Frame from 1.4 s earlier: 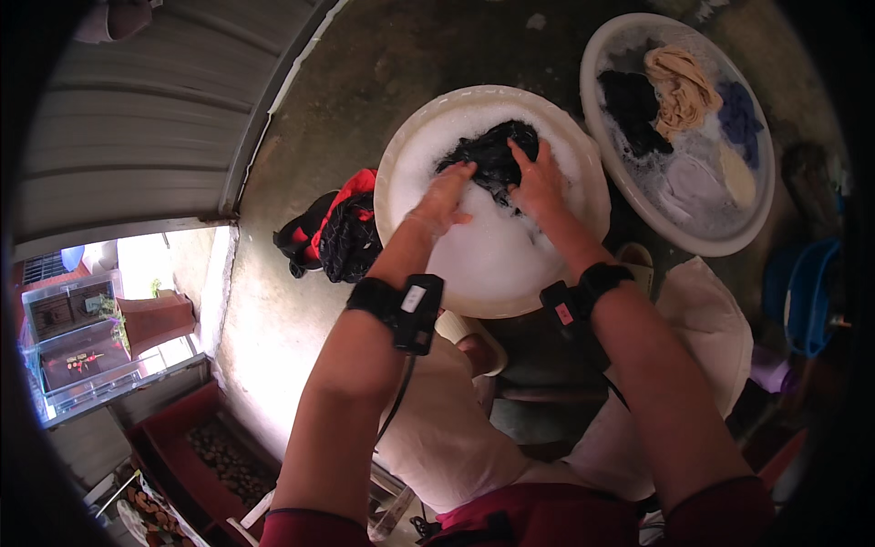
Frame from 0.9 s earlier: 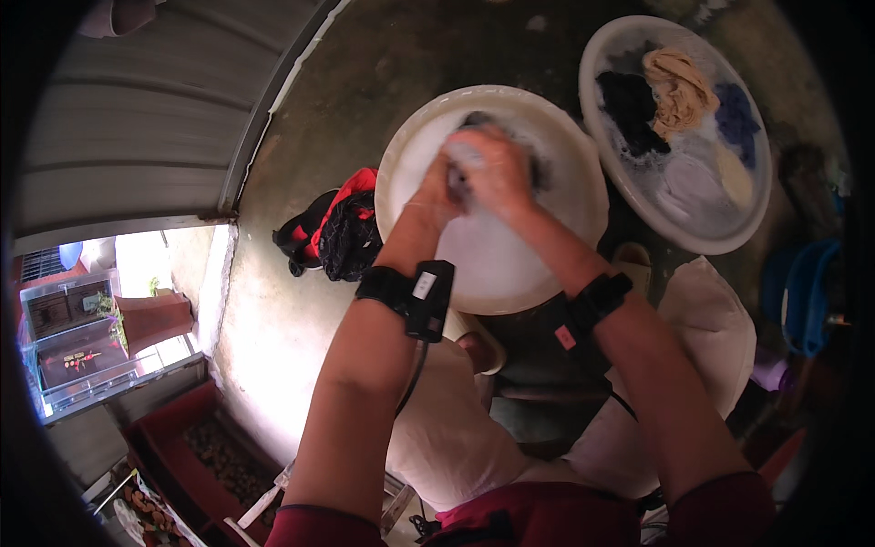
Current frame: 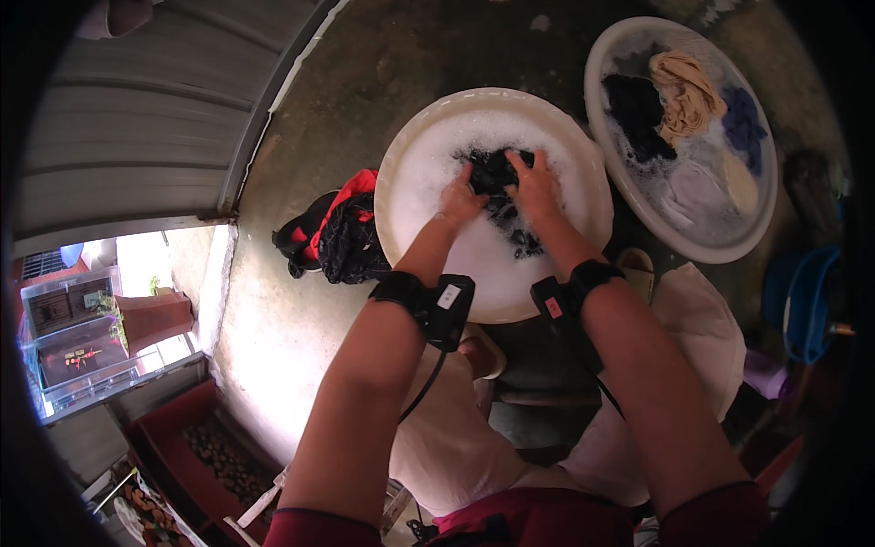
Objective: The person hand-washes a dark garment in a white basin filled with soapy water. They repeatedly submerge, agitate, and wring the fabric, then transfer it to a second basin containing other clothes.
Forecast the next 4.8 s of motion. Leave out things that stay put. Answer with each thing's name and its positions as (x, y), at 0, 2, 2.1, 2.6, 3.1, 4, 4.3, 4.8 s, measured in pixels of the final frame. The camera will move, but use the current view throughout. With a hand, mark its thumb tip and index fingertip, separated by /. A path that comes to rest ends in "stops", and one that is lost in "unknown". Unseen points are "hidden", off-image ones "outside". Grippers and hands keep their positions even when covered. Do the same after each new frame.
wet black garment: (498, 178) (496, 160) (511, 154) (514, 135) (488, 149) (508, 137) (479, 172) (499, 152)
left hand: (489, 200)/(465, 165) (469, 132)/(479, 113) (456, 140)/(463, 131) (486, 142)/(468, 110) (441, 121)/(434, 126) (517, 173)/(511, 163) (471, 119)/(499, 131) (462, 125)/(477, 119)
right hand: (511, 188)/(511, 156) (475, 111)/(482, 108) (489, 110)/(510, 94) (508, 101)/(481, 114) (496, 117)/(513, 129) (536, 92)/(543, 76) (451, 181)/(479, 179) (475, 107)/(487, 103)

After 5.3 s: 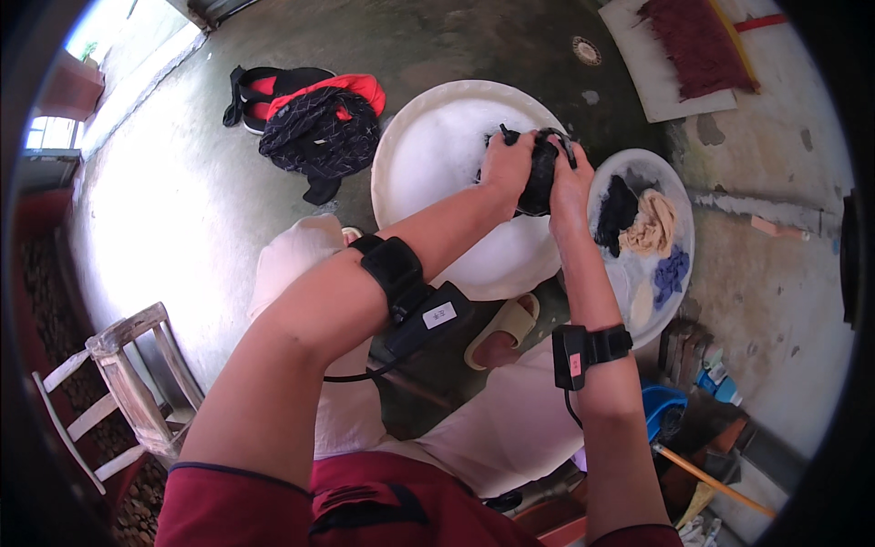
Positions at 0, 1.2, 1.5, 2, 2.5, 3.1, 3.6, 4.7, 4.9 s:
wet black garment: (540, 172) (510, 198) (518, 178) (523, 179) (507, 174) (501, 174) (560, 176) (515, 180) (506, 171)
left hand: (531, 137)/(518, 143) (467, 191)/(467, 191) (484, 197)/(474, 194) (535, 156)/(544, 160) (494, 164)/(484, 169) (488, 167)/(485, 187) (554, 138)/(567, 142) (524, 152)/(513, 150) (512, 177)/(502, 159)
right hand: (550, 144)/(551, 150) (493, 206)/(488, 183) (490, 211)/(490, 200) (538, 178)/(532, 153) (514, 171)/(530, 146) (511, 179)/(522, 157) (591, 133)/(586, 127) (514, 176)/(543, 144) (490, 221)/(507, 175)

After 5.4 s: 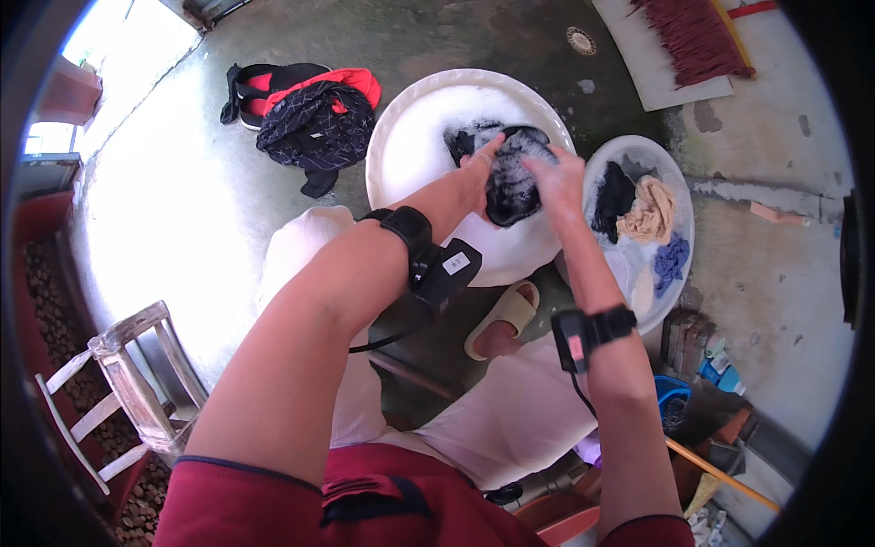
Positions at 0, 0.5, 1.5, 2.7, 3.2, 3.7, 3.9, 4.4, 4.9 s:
wet black garment: (511, 172) (550, 169) (524, 167) (519, 186) (515, 184) (513, 161) (515, 161) (483, 160) (491, 168)
left hand: (505, 147)/(517, 170) (549, 140)/(546, 132) (487, 222)/(518, 216) (510, 125)/(496, 141) (480, 154)/(463, 165) (524, 132)/(541, 138) (502, 142)/(500, 141) (493, 177)/(476, 162) (496, 125)/(508, 139)
right hand: (523, 163)/(531, 154) (565, 120)/(559, 115) (554, 131)/(541, 128) (494, 201)/(486, 157) (498, 184)/(492, 174) (535, 149)/(526, 128) (546, 158)/(541, 140) (507, 199)/(507, 184) (498, 143)/(506, 136)

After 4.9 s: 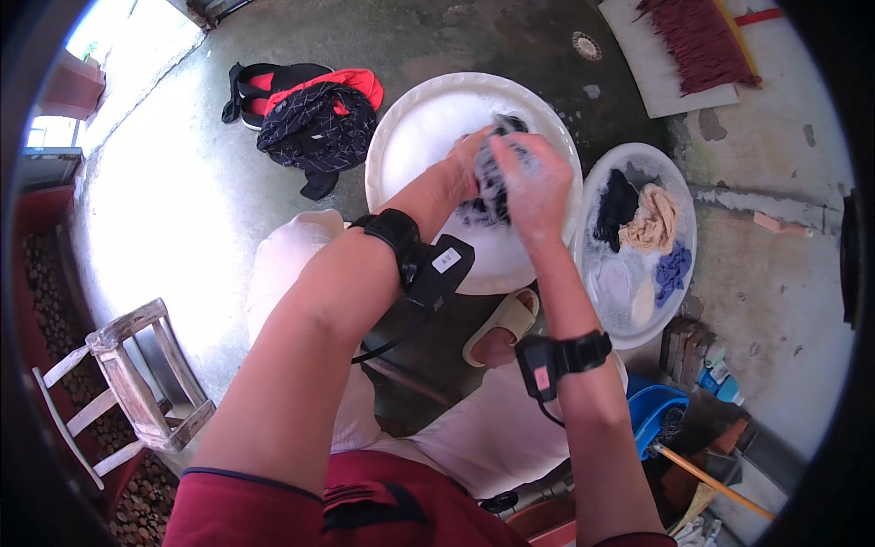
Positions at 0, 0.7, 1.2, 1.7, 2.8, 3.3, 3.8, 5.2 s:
wet black garment: (492, 174) (487, 170) (493, 171) (536, 159) (516, 166) (539, 161) (521, 158) (530, 172)
left hand: (499, 130)/(511, 145) (468, 184)/(467, 139) (487, 179)/(472, 168) (520, 146)/(532, 143) (516, 137)/(520, 153) (526, 137)/(542, 137) (506, 150)/(501, 130) (529, 128)/(555, 141)
right hand: (500, 149)/(509, 142) (503, 188)/(520, 160) (502, 188)/(513, 177) (543, 146)/(555, 134) (521, 165)/(533, 153) (538, 138)/(560, 145) (531, 155)/(546, 135) (544, 139)/(547, 120)

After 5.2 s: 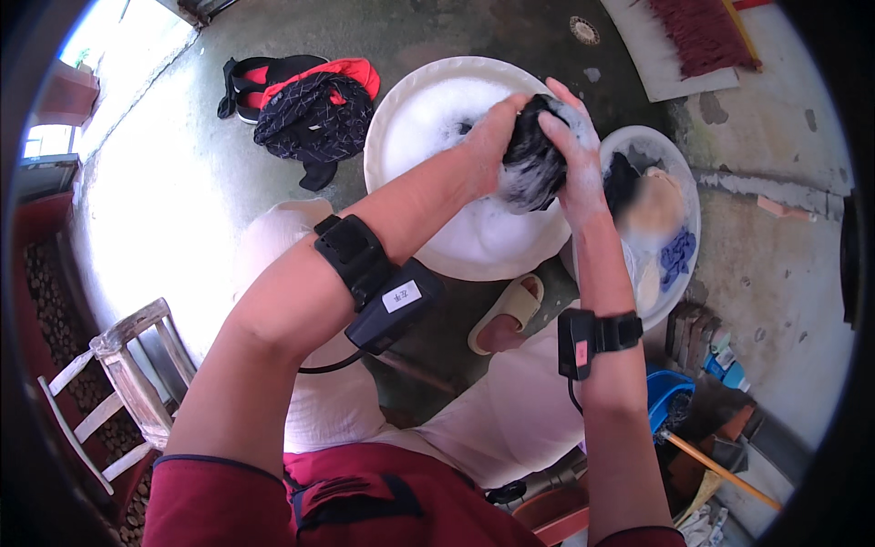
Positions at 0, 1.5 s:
wet black garment: (532, 155) (542, 135)
left hand: (530, 110)/(556, 123) (496, 116)/(464, 82)
right hand: (546, 120)/(548, 101) (605, 124)/(620, 122)

